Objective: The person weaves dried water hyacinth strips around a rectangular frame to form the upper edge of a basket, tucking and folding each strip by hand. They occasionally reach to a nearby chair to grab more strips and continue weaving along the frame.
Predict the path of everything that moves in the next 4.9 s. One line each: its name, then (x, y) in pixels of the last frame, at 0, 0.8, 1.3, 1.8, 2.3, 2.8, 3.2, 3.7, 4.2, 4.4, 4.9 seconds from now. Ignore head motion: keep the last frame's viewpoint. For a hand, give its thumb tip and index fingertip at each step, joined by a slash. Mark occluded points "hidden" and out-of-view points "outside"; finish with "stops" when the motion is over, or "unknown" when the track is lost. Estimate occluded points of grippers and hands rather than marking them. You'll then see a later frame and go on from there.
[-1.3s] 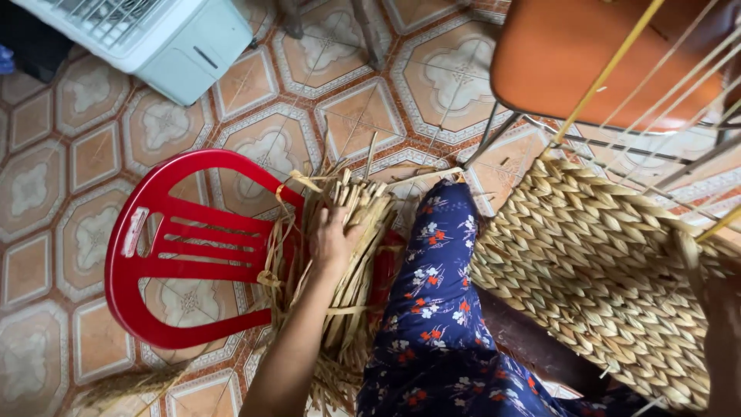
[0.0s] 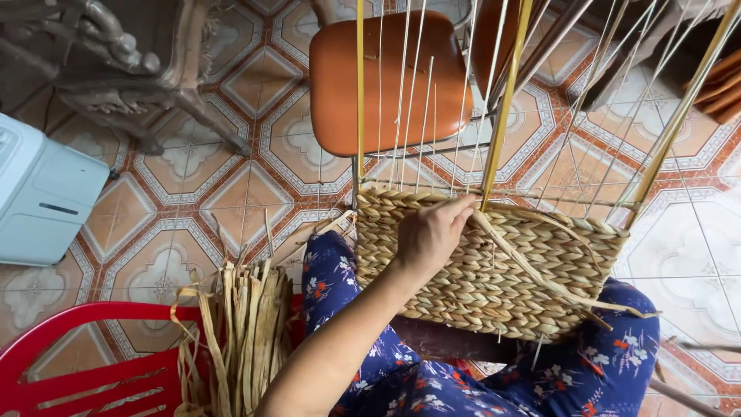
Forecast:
long dried water hyacinth strip: (544, 281) (591, 264) (583, 271) (584, 272) (549, 228) (632, 156) (600, 196) (583, 204) (630, 178) (631, 170) (552, 219)
left hand: (471, 209)/(472, 199) (477, 200)/(475, 198) (476, 208)/(473, 197) (478, 202)/(469, 205) (471, 211)/(492, 199) (482, 203)/(486, 196) (484, 202)/(488, 199) (482, 190)/(487, 196) (485, 193)/(489, 189) (486, 191)/(487, 188) (501, 211)/(511, 206)

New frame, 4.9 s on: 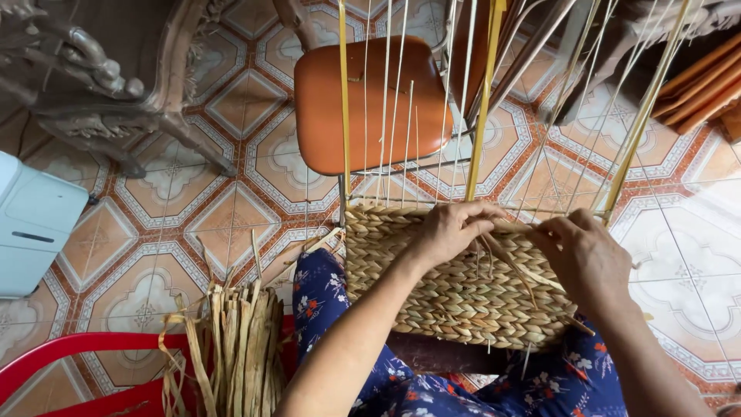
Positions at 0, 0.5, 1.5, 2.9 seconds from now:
basket frame with woven panel: (472, 261) (474, 259) (475, 265) (474, 277)
long dried water hyacinth strip: (538, 231) (570, 241) (599, 227) (555, 317)
left hand: (490, 223)/(500, 218) (486, 210)/(486, 208) (499, 222)/(499, 220) (508, 237)/(511, 230)
right hand: (532, 239)/(549, 229) (495, 253)/(511, 246) (566, 239)/(556, 237) (512, 242)/(521, 235)

